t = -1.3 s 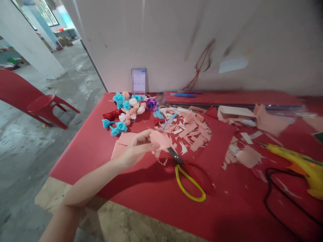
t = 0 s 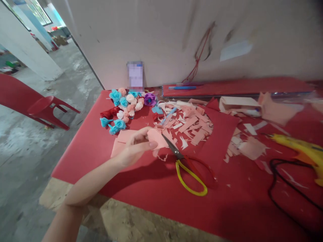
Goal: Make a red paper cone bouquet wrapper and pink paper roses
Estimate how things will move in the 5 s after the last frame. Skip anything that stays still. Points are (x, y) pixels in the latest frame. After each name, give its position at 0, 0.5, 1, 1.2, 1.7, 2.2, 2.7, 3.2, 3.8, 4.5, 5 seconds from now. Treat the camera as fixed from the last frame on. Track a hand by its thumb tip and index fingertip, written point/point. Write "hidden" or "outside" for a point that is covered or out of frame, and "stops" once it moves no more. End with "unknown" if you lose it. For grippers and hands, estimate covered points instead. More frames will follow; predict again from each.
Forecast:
stack of pink paper petal cutouts: (156, 139) (155, 146) (161, 162) (166, 170) (167, 178) (168, 183) (170, 181) (165, 165) (173, 173) stops
left hand: (159, 144)/(156, 146) (153, 152)/(155, 145) (162, 167)/(164, 164) (164, 176)/(166, 170) (165, 185)/(169, 180) (155, 192)/(172, 161) (148, 190)/(164, 157) (162, 166)/(169, 166) (170, 172)/(172, 172) (172, 169)/(167, 172) (175, 173)/(161, 198)

